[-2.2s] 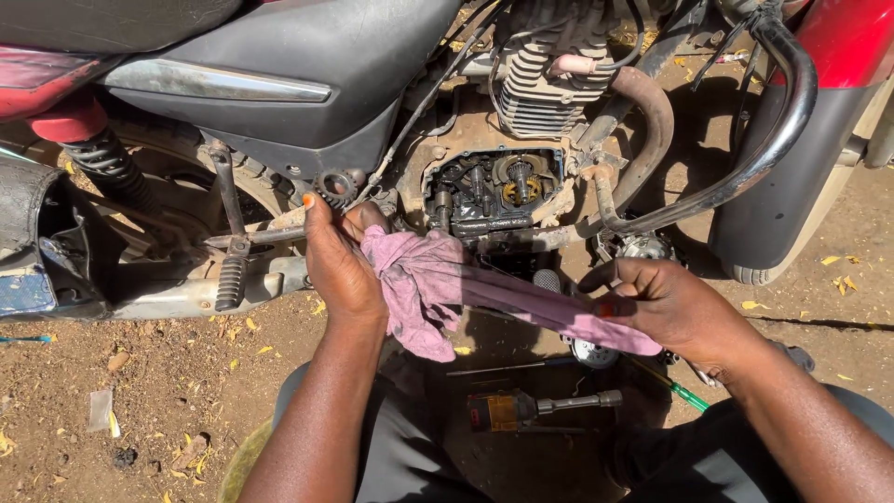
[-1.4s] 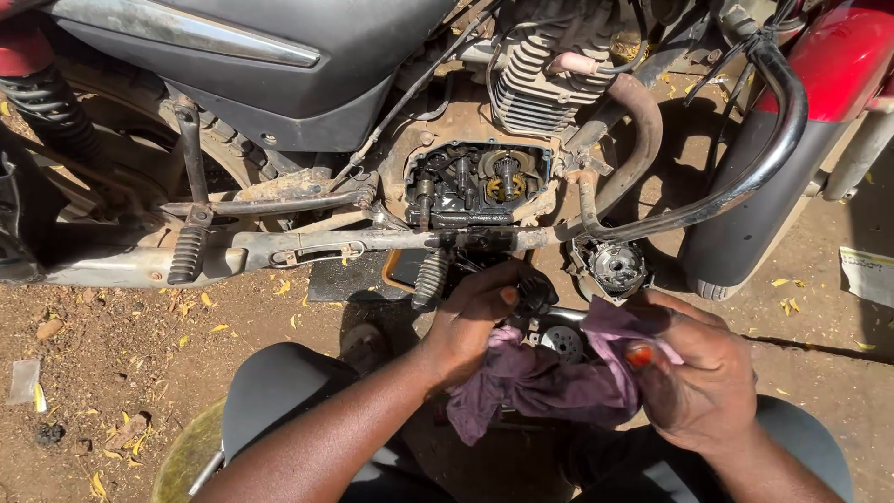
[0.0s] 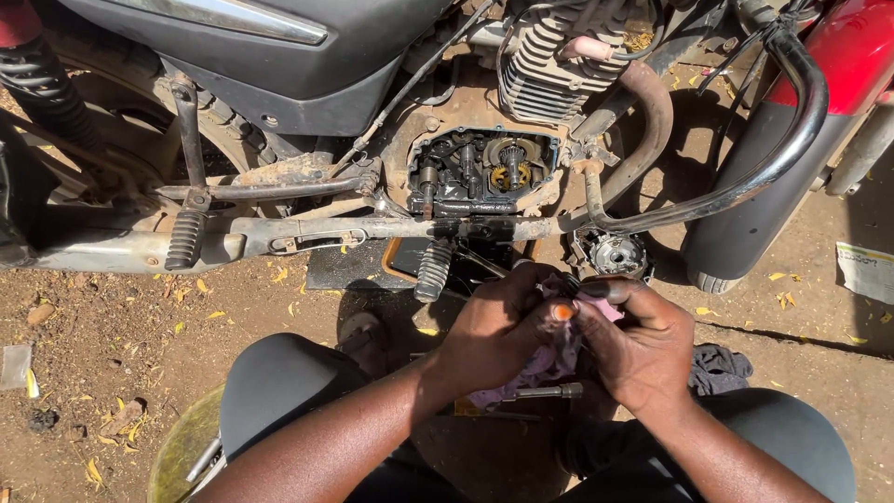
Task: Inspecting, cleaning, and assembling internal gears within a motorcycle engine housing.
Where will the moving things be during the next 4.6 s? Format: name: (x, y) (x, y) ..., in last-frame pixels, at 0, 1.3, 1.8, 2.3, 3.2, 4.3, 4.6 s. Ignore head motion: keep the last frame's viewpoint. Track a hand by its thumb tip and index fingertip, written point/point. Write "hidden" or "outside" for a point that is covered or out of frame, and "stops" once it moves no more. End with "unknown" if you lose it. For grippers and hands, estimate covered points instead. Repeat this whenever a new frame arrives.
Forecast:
pink cleaning rag: (545, 356) (592, 338) (642, 351) (678, 293) (531, 290) (612, 347) (609, 341)
small dark metal gear: (555, 293) hidden hidden hidden hidden (348, 183) (471, 255)
left hand: (563, 305)/(559, 286) (546, 350)/(535, 327) (580, 347)/(565, 328) (607, 363)/(583, 326) (469, 224)/(470, 226) (307, 174)/(376, 174) (435, 254)/(490, 231)
right hand: (576, 307)/(580, 296) (605, 343)/(615, 300) (699, 343)/(663, 333) (750, 270)/(718, 250) (548, 296)/(545, 272) (661, 343)/(611, 322) (661, 310)/(627, 296)

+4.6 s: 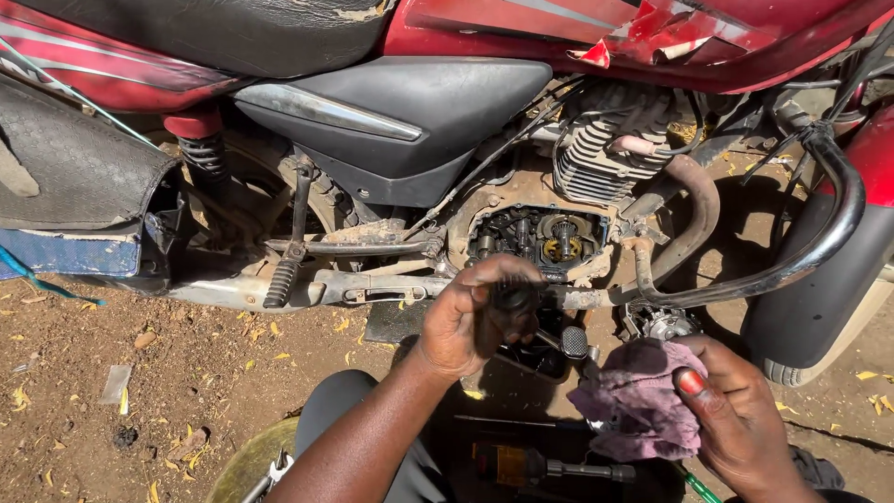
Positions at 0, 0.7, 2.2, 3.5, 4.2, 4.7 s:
pink cleaning rag: (643, 400) (632, 418) (574, 398) (599, 402) (621, 390) (616, 398)
small dark metal gear: (514, 298) (560, 326) (563, 325) (544, 302) (580, 344) (583, 348)
left hand: (484, 292)/(532, 279) (534, 304)/(586, 318) (550, 323)/(580, 321) (522, 297)/(558, 288) (568, 350)/(593, 328) (567, 364)/(591, 329)
right hand: (693, 372)/(661, 357) (665, 402)/(629, 354) (610, 377)/(597, 372) (623, 380)/(624, 375) (630, 349)/(626, 335) (603, 363)/(607, 358)

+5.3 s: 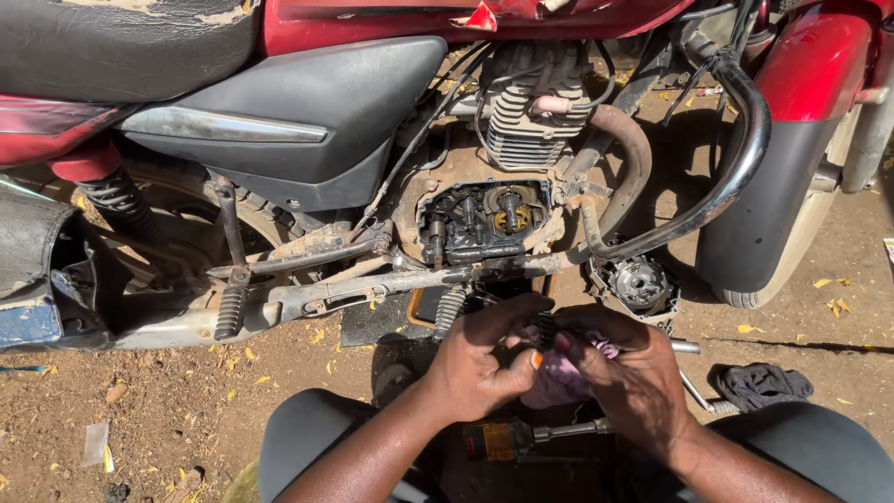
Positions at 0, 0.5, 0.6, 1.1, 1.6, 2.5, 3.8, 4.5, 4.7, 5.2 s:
pink cleaning rag: (566, 374) (566, 386) (569, 381) (571, 374) (564, 335) (555, 375) (584, 387) (575, 362) (555, 382) (555, 378)
small dark metal gear: (543, 333) (542, 343) (545, 339) (560, 356) (603, 328) hidden (496, 346) (505, 360) (510, 365) (518, 351)
left hand: (543, 356)/(543, 303) (531, 373)/(547, 303) (534, 374)/(537, 320) (529, 367)/(535, 336) (442, 281)/(453, 284) (517, 347)/(520, 362) (498, 374)/(515, 338) (490, 359)/(521, 361) (503, 362)/(515, 375) (515, 343)/(528, 350)
right hand: (571, 354)/(559, 341) (561, 358)/(553, 344) (562, 354)/(555, 335) (554, 384)/(551, 326) (599, 357)/(606, 298) (566, 382)/(564, 350) (608, 393)/(598, 354) (614, 375)/(613, 354) (560, 389)/(556, 347) (562, 359)/(553, 354)

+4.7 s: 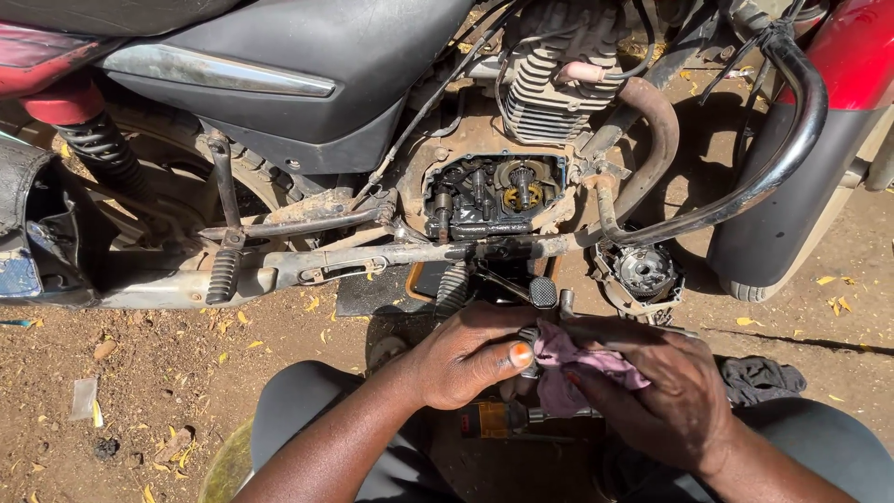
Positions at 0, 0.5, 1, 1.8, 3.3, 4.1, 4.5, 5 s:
small dark metal gear: (529, 349) (536, 335) (545, 335) (546, 325) (593, 316) (588, 323) (555, 311) (544, 295)
left hand: (525, 347)/(531, 359) (536, 327)/(545, 334) (536, 328)/(547, 338) (541, 301)/(538, 340) (562, 360)/(541, 341) (555, 373)/(570, 322) (559, 354)/(557, 321) (550, 331)/(541, 299)
right hand: (580, 376)/(579, 333) (579, 345)/(571, 339) (565, 353)/(562, 327) (568, 346)/(558, 320) (585, 353)/(609, 331) (587, 361)/(587, 300) (613, 333)/(608, 298) (618, 349)/(619, 362)

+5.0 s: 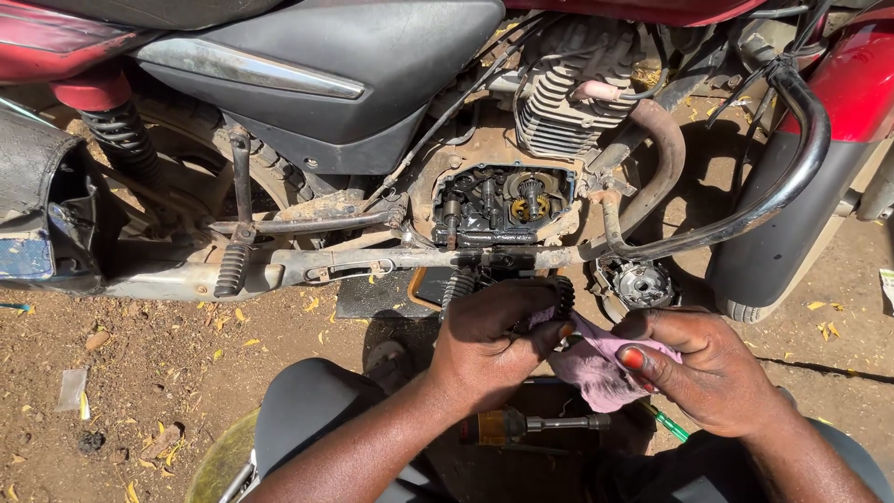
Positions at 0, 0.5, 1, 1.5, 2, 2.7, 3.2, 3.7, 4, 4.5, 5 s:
pink cleaning rag: (601, 366) (593, 359) (597, 348) (597, 345) (592, 351) (572, 353) (594, 355) (588, 401) (572, 396) (598, 377) (602, 415)
small dark metal gear: (560, 298) (574, 319) (580, 320) (603, 310) (577, 318) (578, 309) (554, 342) (539, 365) (546, 386) (539, 382) (538, 402)
left hand: (566, 333)/(557, 302) (580, 354)/(570, 326) (572, 340)/(578, 320) (547, 320)/(557, 326) (564, 338)/(582, 346) (507, 281)/(522, 297) (572, 372)/(563, 328) (534, 391)/(570, 328) (567, 416)/(581, 345) (526, 379)/(571, 340) (555, 430)/(579, 366)
right hand: (627, 354)/(627, 368) (576, 376)/(572, 289) (574, 363)/(585, 305) (593, 350)/(602, 292) (583, 353)/(571, 299) (568, 340)/(573, 278) (598, 362)/(583, 315) (628, 415)/(620, 377) (595, 420)/(580, 382) (647, 442)/(621, 389) (632, 474)/(615, 410)

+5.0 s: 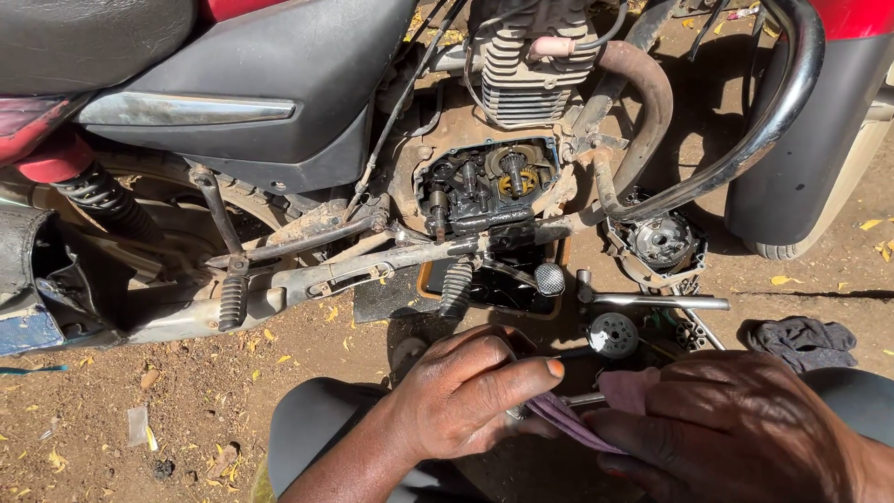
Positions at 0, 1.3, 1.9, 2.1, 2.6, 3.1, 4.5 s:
pink cleaning rag: (594, 412) (571, 402) (584, 410) (582, 419) (608, 408) (609, 399) (592, 387)
small dark metal gear: (517, 409) (538, 407) (549, 401) (551, 398) (554, 391) (576, 386) (545, 372)
left hand: (542, 435)/(553, 369) (534, 400)/(567, 354) (539, 402)/(572, 345) (550, 444)/(578, 371) (536, 395)/(572, 350) (569, 420)/(591, 351) (562, 411)/(569, 341)
right hand: (632, 472)/(603, 408) (593, 449)/(573, 399) (639, 459)/(606, 413) (618, 457)/(593, 418) (659, 484)/(621, 443) (659, 488)/(618, 443) (581, 389)/(570, 353)

